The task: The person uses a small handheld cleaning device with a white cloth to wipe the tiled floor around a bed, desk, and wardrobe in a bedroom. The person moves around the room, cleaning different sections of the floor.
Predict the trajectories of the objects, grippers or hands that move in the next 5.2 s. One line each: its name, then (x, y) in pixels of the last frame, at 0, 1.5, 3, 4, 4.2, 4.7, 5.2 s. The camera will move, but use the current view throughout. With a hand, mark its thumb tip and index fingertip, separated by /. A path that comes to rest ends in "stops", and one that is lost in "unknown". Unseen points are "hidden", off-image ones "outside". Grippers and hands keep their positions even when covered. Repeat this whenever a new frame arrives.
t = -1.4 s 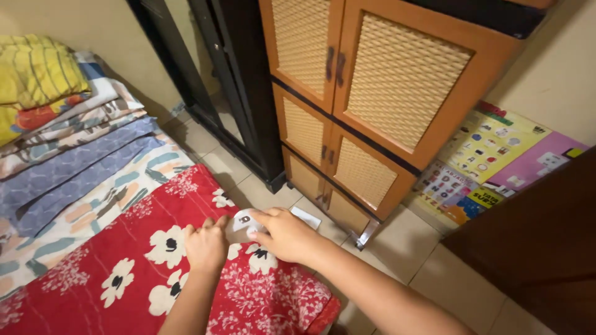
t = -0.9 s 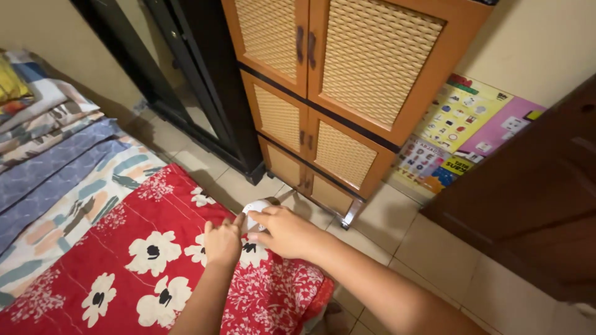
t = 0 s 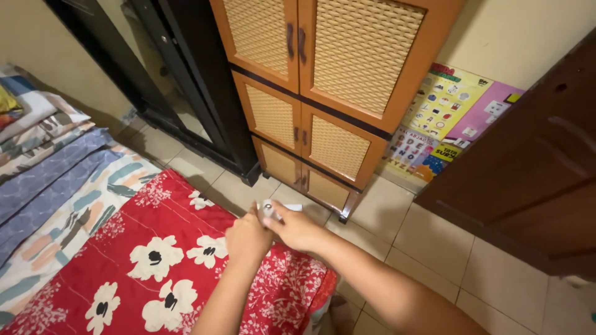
white stick vacuum cleaner: (269, 210) (307, 218) outside (404, 278) (424, 295) outside outside
left hand: (266, 224)/(252, 204) (294, 228)/(300, 221) outside/(385, 328) (395, 291)/(401, 300) (415, 303)/(416, 312) outside outside
right hand: (265, 223)/(269, 200) (313, 231)/(310, 214) outside (409, 281)/(404, 293) (425, 307)/(429, 303) outside outside

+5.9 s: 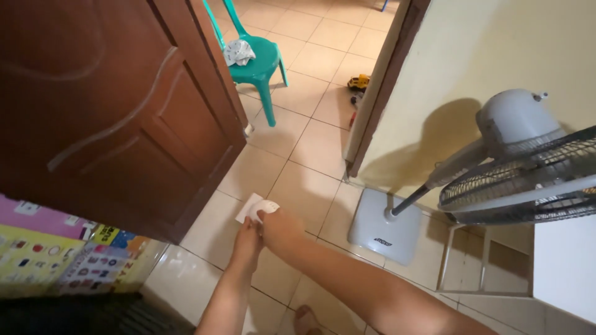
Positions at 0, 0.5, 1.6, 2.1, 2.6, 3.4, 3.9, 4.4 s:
white stick vacuum cleaner: (264, 209) (271, 199) (271, 189) (290, 194) (309, 201) (261, 182) (252, 179) (264, 185)
left hand: (254, 220)/(260, 216) (258, 209)/(263, 207) (257, 203)/(265, 207) (265, 201)/(269, 197) (293, 198)/(295, 193) (256, 190)/(264, 193) (248, 197)/(250, 196) (271, 197)/(260, 190)
right hand: (261, 228)/(261, 220) (262, 218)/(263, 206) (269, 210)/(264, 198) (296, 210)/(289, 200) (311, 220)/(306, 208) (258, 195)/(260, 190) (247, 192)/(247, 184) (270, 191)/(273, 176)

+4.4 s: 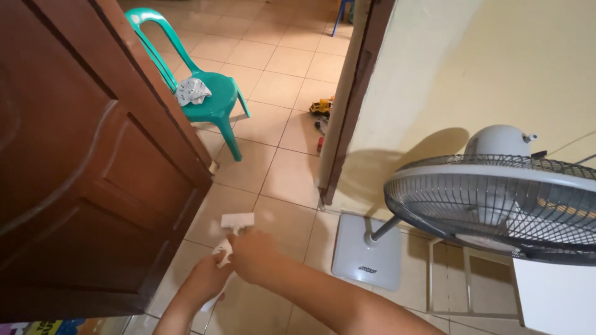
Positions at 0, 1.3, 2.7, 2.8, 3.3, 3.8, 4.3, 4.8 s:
white stick vacuum cleaner: (224, 251) (247, 258) (256, 266) (254, 267) (287, 279) (299, 279) outside outside
left hand: (234, 263)/(223, 254) (244, 274)/(245, 254) (252, 283)/(252, 263) (249, 281)/(249, 264) (278, 291)/(288, 271) (295, 293)/(295, 276) outside/(305, 334) outside
right hand: (230, 260)/(233, 242) (259, 253)/(266, 239) (264, 275)/(270, 255) (262, 277)/(271, 261) (296, 283)/(309, 268) (307, 306)/(325, 292) outside outside

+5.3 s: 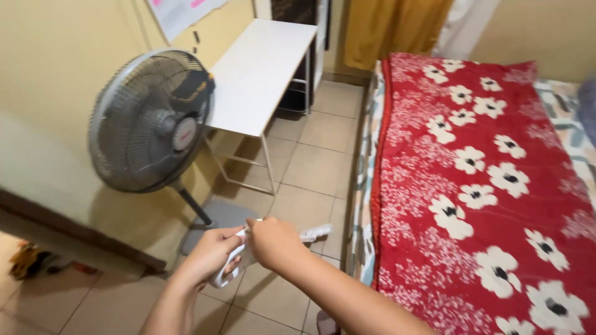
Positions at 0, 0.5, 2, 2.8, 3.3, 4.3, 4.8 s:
white stick vacuum cleaner: (244, 240) (308, 220) (313, 141) (298, 121) (324, 104) (312, 101) (315, 93)
left hand: (241, 237)/(254, 228) (297, 222)/(308, 224) (291, 146)/(295, 145) (290, 133)/(291, 135) (319, 111)/(322, 116) (309, 103)/(305, 109) (313, 94)/(312, 99)
right hand: (255, 239)/(251, 225) (306, 238)/(304, 229) (324, 151)/(318, 138) (312, 131)/(301, 118) (336, 104)/(331, 92) (324, 99)/(318, 87) (324, 97)/(322, 85)

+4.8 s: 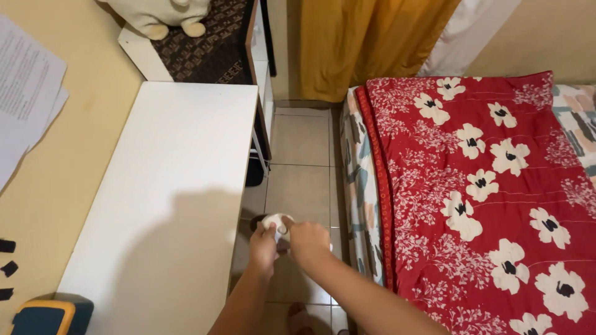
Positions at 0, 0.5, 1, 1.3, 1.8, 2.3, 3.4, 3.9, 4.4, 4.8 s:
white stick vacuum cleaner: (276, 225) (296, 219) (310, 220) (322, 228) (342, 225) (332, 211) (306, 198) (287, 209) (300, 212) (289, 227)
left hand: (273, 223)/(271, 219) (288, 217)/(285, 211) (296, 222)/(302, 223) (314, 238)/(315, 231) (336, 230)/(337, 223) (324, 215)/(328, 208) (297, 209)/(298, 209) (289, 233)/(282, 234) (296, 235)/(290, 228) (285, 248)/(283, 237)
right hand: (297, 250)/(285, 217) (299, 237)/(312, 211) (319, 242)/(308, 219) (338, 245)/(321, 231) (355, 245)/(345, 222) (344, 230)/(333, 210) (306, 205)/(308, 203) (297, 222)/(294, 217) (309, 216)/(310, 202) (298, 228)/(289, 194)

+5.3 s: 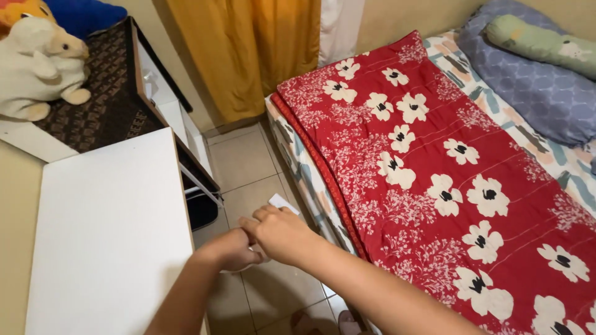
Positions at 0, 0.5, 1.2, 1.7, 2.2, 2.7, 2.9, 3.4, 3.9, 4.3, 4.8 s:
white stick vacuum cleaner: (258, 242) (278, 214) (334, 230) (295, 210) (266, 179) (254, 138) (248, 127) (234, 123) (235, 131) (228, 124) (206, 102)
left hand: (265, 260)/(259, 250) (270, 218)/(280, 229) (325, 243)/(326, 236) (275, 217)/(278, 211) (245, 194)/(246, 189) (242, 165)/(244, 162) (238, 151)/(238, 150) (230, 142)/(229, 142) (229, 136)/(228, 137) (219, 128)/(216, 131) (200, 95)/(199, 101)
right hand: (258, 242)/(243, 221) (276, 224)/(281, 214) (338, 248)/(336, 236) (289, 234)/(294, 221) (266, 194)/(268, 186) (260, 151)/(254, 137) (249, 139)/(252, 125) (229, 130)/(238, 121) (240, 138)/(238, 149) (231, 125)/(226, 136) (214, 107)/(210, 115)

